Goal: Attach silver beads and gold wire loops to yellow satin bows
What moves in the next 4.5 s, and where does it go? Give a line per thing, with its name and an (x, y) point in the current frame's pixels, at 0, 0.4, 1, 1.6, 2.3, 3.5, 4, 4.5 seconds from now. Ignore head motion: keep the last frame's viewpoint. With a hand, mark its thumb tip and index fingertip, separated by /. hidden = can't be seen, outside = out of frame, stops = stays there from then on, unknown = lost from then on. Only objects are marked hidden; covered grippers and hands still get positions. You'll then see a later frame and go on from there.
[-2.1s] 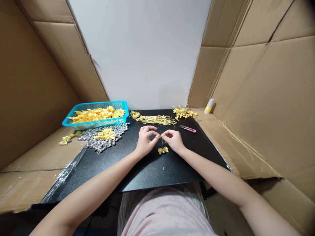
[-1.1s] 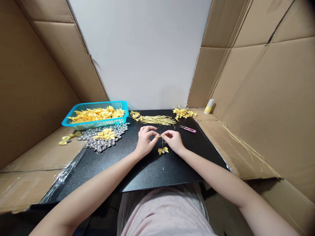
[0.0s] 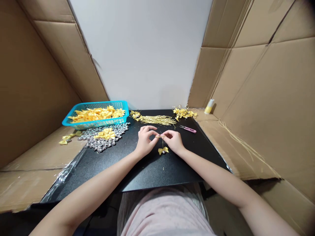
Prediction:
gold wire loop: (159, 136) (159, 136) (151, 128) (156, 136) (155, 150) (161, 153) (161, 153) (156, 145)
pink thread snips: (188, 128) (188, 128) (188, 128) (188, 128) (184, 128) (168, 147) (170, 147) (185, 132)
left hand: (158, 135)/(158, 138) (158, 134)/(158, 137) (154, 127)/(159, 131) (160, 133)/(158, 137) (160, 146)/(160, 151) (161, 147)/(162, 151) (161, 147)/(162, 150) (157, 145)/(158, 149)
right hand: (160, 135)/(161, 137) (160, 136)/(161, 138) (162, 131)/(163, 137) (177, 129)/(179, 127) (185, 128)/(186, 130) (170, 150)/(168, 159) (171, 149)/(169, 158) (187, 134)/(188, 134)

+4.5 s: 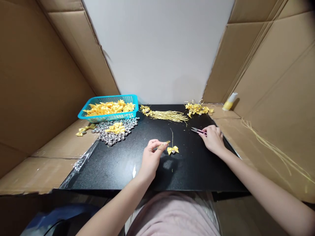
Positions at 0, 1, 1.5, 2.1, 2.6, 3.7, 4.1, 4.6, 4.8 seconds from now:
yellow satin bow with silver bead and cord: (173, 150) (175, 149) (173, 150) (175, 149) (173, 150) (175, 149) (174, 144) stops
gold wire loop: (164, 144) (173, 145) (173, 143) (173, 145) (173, 145) (174, 146) (175, 148) (177, 160) (179, 151)
left hand: (166, 144)/(167, 148) (173, 145)/(174, 149) (170, 145)/(171, 150) (171, 146)/(172, 148) (170, 145)/(171, 148) (171, 147)/(171, 148) (171, 147)/(171, 147) (171, 142)/(168, 142) (171, 144)/(170, 145)
right hand: (200, 133)/(202, 133) (177, 144)/(177, 148) (176, 144)/(175, 147) (176, 145)/(175, 147) (178, 145)/(177, 146) (177, 146)/(175, 147) (179, 146)/(177, 148) (182, 152)/(178, 153) (184, 145)/(182, 146)

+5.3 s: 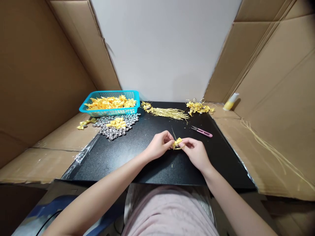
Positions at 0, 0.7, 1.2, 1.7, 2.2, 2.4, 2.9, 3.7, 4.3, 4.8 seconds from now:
left hand: (175, 142)/(172, 142) (179, 143)/(177, 147) (177, 144)/(178, 147) (180, 146)/(178, 148) (180, 147)/(177, 149) (178, 146)/(175, 149) (179, 151)/(176, 154) (176, 148)/(173, 152) (175, 146)/(172, 150) (172, 143)/(172, 146)
right hand: (179, 143)/(179, 145) (182, 143)/(180, 146) (181, 144)/(179, 146) (181, 143)/(179, 147) (179, 145)/(178, 148) (183, 145)/(181, 143) (172, 137)/(171, 140) (174, 135)/(175, 139) (171, 142)/(172, 135) (180, 138)/(178, 142)

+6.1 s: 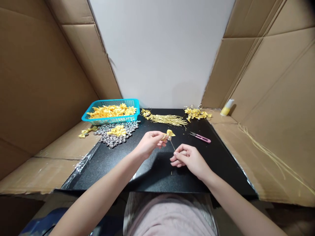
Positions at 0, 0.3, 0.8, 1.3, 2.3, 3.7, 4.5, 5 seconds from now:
yellow satin bow with silver bead and cord: (169, 134) (168, 135) (168, 138) (169, 138) (169, 140) (177, 147) (177, 150) (177, 150)
gold wire loop: (163, 139) (162, 138) (163, 143) (163, 143) (163, 150) (170, 154) (169, 156) (169, 157)
left hand: (170, 136)/(168, 140) (169, 137)/(166, 141) (168, 141)/(167, 144) (169, 141)/(167, 144) (170, 144)/(168, 146) (177, 151)/(175, 153) (176, 154)/(175, 157) (177, 155)/(176, 159)
right hand: (172, 152)/(175, 155) (178, 150)/(180, 153) (182, 153)/(183, 154) (181, 150)/(184, 152) (182, 147)/(184, 149) (184, 153)/(181, 155) (186, 155)/(183, 159) (187, 157)/(183, 161)

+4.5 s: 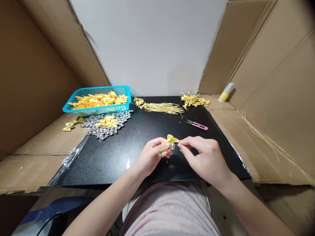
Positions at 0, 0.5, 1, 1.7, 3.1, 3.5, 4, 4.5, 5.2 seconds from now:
yellow satin bow with silver bead and cord: (172, 140) (172, 141) (173, 142) (174, 143) (165, 124) (165, 125) (165, 126) (167, 129) (166, 124)
gold wire loop: (163, 147) (163, 148) (163, 151) (165, 150) (163, 132) (162, 132) (164, 134) (166, 136) (162, 130)
left hand: (171, 144)/(170, 147) (172, 145)/(170, 149) (173, 146)/(170, 151) (173, 146)/(172, 150) (165, 125)/(167, 131) (165, 126)/(165, 133) (165, 129)/(165, 133) (167, 130)/(167, 136) (167, 125)/(165, 131)
right hand: (182, 145)/(178, 150) (183, 147)/(179, 152) (182, 148)/(177, 154) (182, 150)/(177, 155) (169, 129)/(168, 131) (170, 131)/(169, 131) (168, 127)/(167, 126) (168, 127)/(169, 127) (169, 125)/(169, 124)

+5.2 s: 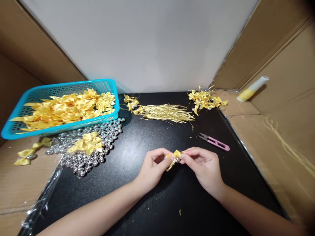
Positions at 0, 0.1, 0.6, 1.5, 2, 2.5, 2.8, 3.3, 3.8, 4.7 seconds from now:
gold wire loop: (171, 164) (170, 163) (167, 160) stops
right hand: (182, 157)/(182, 158) (183, 156)/(181, 157) (182, 157)/(179, 160) (183, 158)/(180, 162) (183, 158)/(180, 163) (182, 159)/(181, 166) (182, 160)/(180, 166) (180, 159)/(180, 165) (183, 159)/(181, 165) (186, 158)/(185, 165)

